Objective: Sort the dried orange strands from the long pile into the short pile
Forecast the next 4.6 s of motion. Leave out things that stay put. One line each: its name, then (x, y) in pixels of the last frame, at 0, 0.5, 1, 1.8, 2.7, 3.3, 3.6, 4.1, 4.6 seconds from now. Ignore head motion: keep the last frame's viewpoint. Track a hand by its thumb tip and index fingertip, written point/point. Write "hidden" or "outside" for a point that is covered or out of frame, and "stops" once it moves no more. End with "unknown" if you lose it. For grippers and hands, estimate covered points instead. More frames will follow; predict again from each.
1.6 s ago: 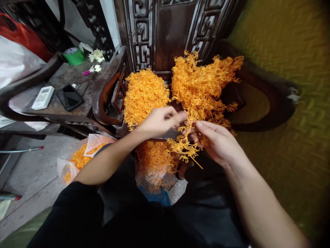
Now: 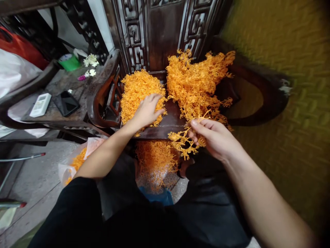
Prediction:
branched dried orange sprig: (187, 140) (182, 143) (194, 142) (191, 137) (190, 132) (190, 124) (194, 120) (191, 132) (175, 133)
left hand: (162, 110)/(164, 101) (176, 136)/(173, 130) (158, 105)/(155, 104) (180, 140)/(182, 128) (157, 105)/(163, 99) (176, 133)/(177, 127) (165, 121)/(166, 125) (172, 125)/(168, 108) (171, 122)/(172, 126)
right hand: (189, 121)/(189, 131) (175, 132)/(180, 137) (186, 129)/(197, 136) (192, 125)/(194, 129) (197, 126)/(196, 119) (205, 118)/(207, 114) (236, 111)/(244, 105) (207, 121)/(212, 112) (174, 131)/(180, 138)

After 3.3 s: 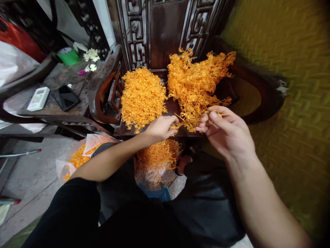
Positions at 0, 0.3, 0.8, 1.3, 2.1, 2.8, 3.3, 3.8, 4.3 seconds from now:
branched dried orange sprig: (192, 121) (196, 117) (193, 128) (177, 129) (177, 118) (192, 118) (191, 121) (184, 126) (178, 128)
left hand: (176, 130)/(178, 124) (166, 118)/(167, 122) (174, 121)/(170, 104) (174, 118)/(174, 122) (170, 119)/(173, 124) (149, 96)/(155, 97) (167, 99)/(168, 96) (178, 119)/(178, 113) (182, 124)/(170, 121)
right hand: (208, 114)/(209, 110) (237, 108)/(245, 103) (209, 117)/(215, 108) (177, 127)/(182, 134) (181, 114)/(184, 121) (200, 117)/(208, 113) (199, 123)/(202, 117) (209, 126)/(234, 97) (184, 121)/(181, 123)

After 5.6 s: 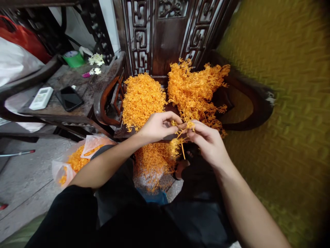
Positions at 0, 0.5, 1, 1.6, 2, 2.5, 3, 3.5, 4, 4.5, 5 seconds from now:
branched dried orange sprig: (179, 138) (181, 140) (180, 137) (182, 141) (187, 134) (193, 136) (189, 138) (182, 137) (185, 135) (182, 134) (180, 137)
left hand: (179, 130)/(182, 125) (187, 137)/(186, 127) (177, 125)/(178, 124) (180, 130)/(180, 126) (168, 112)/(170, 110) (156, 101)/(159, 103) (186, 131)/(190, 130) (150, 98)/(153, 97) (189, 131)/(179, 120) (177, 130)/(182, 127) (182, 132)/(181, 129)
right hand: (186, 131)/(180, 133) (183, 134)/(181, 128) (181, 133)/(178, 131) (184, 135)/(180, 134) (200, 126)/(196, 127) (197, 121)/(198, 122) (186, 130)/(189, 129) (183, 133)/(186, 137) (185, 126)/(188, 129) (182, 126)/(183, 128) (179, 131)/(179, 135)

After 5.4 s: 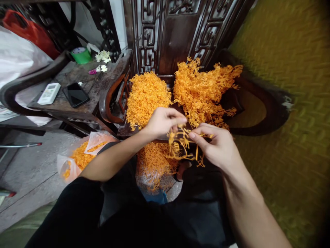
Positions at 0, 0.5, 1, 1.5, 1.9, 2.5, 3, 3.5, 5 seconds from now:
branched dried orange sprig: (185, 142) (195, 139) (197, 141) (195, 141) (193, 144) (200, 143) (197, 144) (219, 139) (189, 137)
left hand: (180, 113)/(178, 114) (161, 104)/(166, 101) (197, 145)/(195, 131) (194, 135)/(192, 126) (189, 135)/(186, 131) (185, 125)/(181, 120) (191, 133)/(186, 139) (162, 106)/(164, 105) (182, 124)/(185, 122)
right hand: (189, 134)/(193, 143) (203, 127)/(205, 134) (209, 123)/(207, 130) (196, 127)/(197, 131) (187, 129)/(186, 131) (202, 122)/(202, 127) (195, 124)/(195, 126) (227, 115)/(230, 126) (189, 131)/(192, 126)

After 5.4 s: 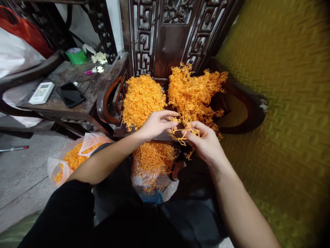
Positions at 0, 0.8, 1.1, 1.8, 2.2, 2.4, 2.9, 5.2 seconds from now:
branched dried orange sprig: (183, 134) (184, 144) (178, 150) (191, 152) (183, 143) (182, 140) hidden hidden
left hand: (178, 125)/(179, 118) (182, 125)/(180, 120) (175, 109)/(172, 107) (145, 100)/(146, 91) (181, 123)/(182, 120) (187, 149)/(183, 144) unknown
right hand: (182, 133)/(185, 131) (172, 130)/(175, 135) (163, 152)/(167, 156) (162, 159)/(165, 145) (177, 140)/(185, 135) (179, 137)/(182, 133) (190, 131)/(193, 124) (187, 124)/(188, 120)

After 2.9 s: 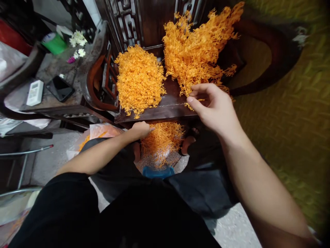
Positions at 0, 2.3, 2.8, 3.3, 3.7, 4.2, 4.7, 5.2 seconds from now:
bushy dried orange sprig: hidden (202, 87) (211, 86) (211, 96) (229, 81) (277, 71) (231, 88) (190, 102)
right hand: (186, 98)/(191, 89) (189, 94)/(190, 89) (189, 92)/(194, 85) (206, 95)/(210, 91) (245, 77)/(235, 76) (323, 67)/(322, 51) unknown

